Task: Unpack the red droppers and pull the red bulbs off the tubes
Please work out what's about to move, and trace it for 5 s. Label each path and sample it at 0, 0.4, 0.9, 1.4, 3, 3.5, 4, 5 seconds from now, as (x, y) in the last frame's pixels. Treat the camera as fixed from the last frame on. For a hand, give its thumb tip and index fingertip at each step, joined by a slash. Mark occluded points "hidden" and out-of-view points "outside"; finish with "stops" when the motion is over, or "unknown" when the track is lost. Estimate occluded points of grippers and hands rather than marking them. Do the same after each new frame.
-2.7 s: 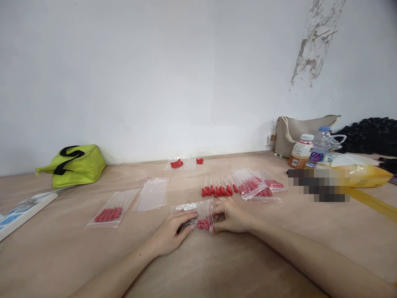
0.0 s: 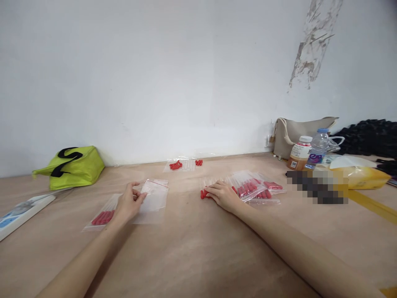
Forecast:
clear zip bag: (107, 211) (107, 211) (107, 211) (107, 211) hidden (165, 219) (203, 247) (192, 233)
left hand: (145, 192)/(140, 184) (156, 197)/(156, 191) (211, 196)/(213, 189) (201, 191)/(202, 186) unknown
right hand: (207, 194)/(203, 191) (208, 199)/(209, 186) (215, 191)/(211, 188) (210, 189)/(208, 188) (231, 185)/(228, 183) (218, 200)/(216, 194) (211, 224)/(211, 202) (217, 223)/(215, 226)

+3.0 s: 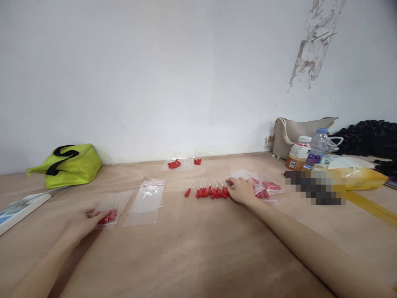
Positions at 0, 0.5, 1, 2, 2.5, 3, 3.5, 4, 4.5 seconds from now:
clear zip bag: hidden (162, 219) (200, 249) (190, 233) (190, 227) (191, 226) (189, 230) (187, 229) (186, 227)
right hand: (229, 185)/(226, 183) (216, 200)/(214, 194) (208, 224)/(208, 203) (214, 224)/(212, 226) (210, 224)/(209, 224) (211, 223)/(213, 227) (212, 222)/(215, 227) (210, 220)/(213, 226) (210, 222)/(209, 225)

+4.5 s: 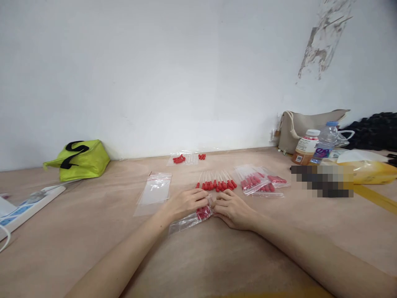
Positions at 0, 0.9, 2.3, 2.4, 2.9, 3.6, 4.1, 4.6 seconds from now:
clear zip bag: (192, 217) (196, 214) (200, 214) (200, 215) (194, 215) (194, 215) (194, 215) (200, 214)
bunch of red droppers: hidden (202, 211) (236, 173) (234, 172) (196, 183) stops
left hand: (204, 204)/(208, 206) (196, 219)/(202, 203) (197, 206)/(200, 201) (202, 198)/(205, 198) (198, 176)/(198, 179) (199, 176)/(197, 178) (199, 177)/(194, 179) (194, 210)/(197, 204)
right hand: (216, 212)/(215, 215) (211, 222)/(209, 209) (243, 173)/(244, 171) (236, 177)/(237, 172) (224, 200)/(218, 193) (228, 196)/(224, 194) (227, 199)/(223, 198) (216, 212)/(215, 211)

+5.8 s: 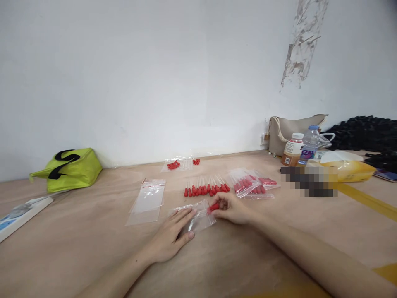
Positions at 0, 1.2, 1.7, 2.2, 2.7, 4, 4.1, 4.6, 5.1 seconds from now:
clear zip bag: (194, 218) (185, 224) (149, 202) (147, 198) (132, 205) stops
clear zip bag: (244, 182) (244, 182) (244, 182) (242, 182) (243, 182) (198, 223) (198, 225) (195, 229) (193, 225)
bunch of red droppers: (212, 209) (198, 190) hidden hidden hidden hidden hidden hidden hidden
left hand: (192, 234)/(197, 212) (179, 217)/(173, 217) (151, 197)/(149, 191) (163, 204)/(165, 194) (158, 203)/(160, 192) (194, 235)/(201, 215) (196, 224)/(204, 212) (208, 220)/(212, 218) (203, 215)/(207, 217)
right hand: (212, 214)/(213, 208) (197, 190)/(193, 189) (213, 186)/(212, 187) (246, 179)/(246, 179) (245, 179)/(254, 183) (212, 221)/(216, 206) (210, 221)/(217, 206) (208, 223)/(216, 210) (213, 223)/(211, 224)

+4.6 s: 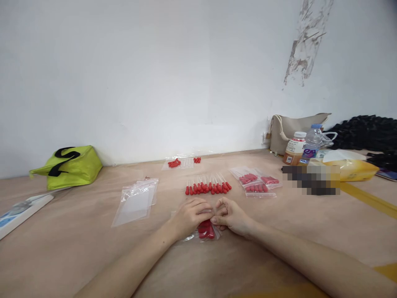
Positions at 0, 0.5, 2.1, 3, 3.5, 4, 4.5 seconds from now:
clear zip bag: (200, 227) (196, 224) (195, 225) (195, 222) stops
bunch of red droppers: hidden hidden hidden hidden (200, 220) (204, 220) (218, 211)
right hand: (210, 221)/(218, 208) (215, 221)/(212, 222) (214, 220)/(211, 223) unknown

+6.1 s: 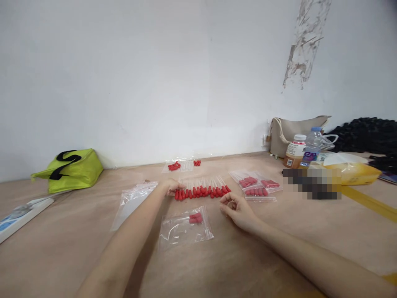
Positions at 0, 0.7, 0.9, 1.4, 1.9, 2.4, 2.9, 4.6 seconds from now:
clear zip bag: (186, 228) (186, 228) (186, 228) (186, 228) (190, 226) (191, 227) (194, 228) (180, 245)
bunch of red droppers: (194, 219) (194, 219) (194, 219) (194, 219) (194, 219) (198, 222) (216, 216) (234, 187)
right hand: (220, 206)/(223, 204) (220, 211)/(221, 211) (220, 212)/(220, 211) (220, 213)/(220, 212) (213, 221)/(211, 221) (202, 228)/(205, 220) (220, 221)/(217, 215) (251, 179)/(252, 180)

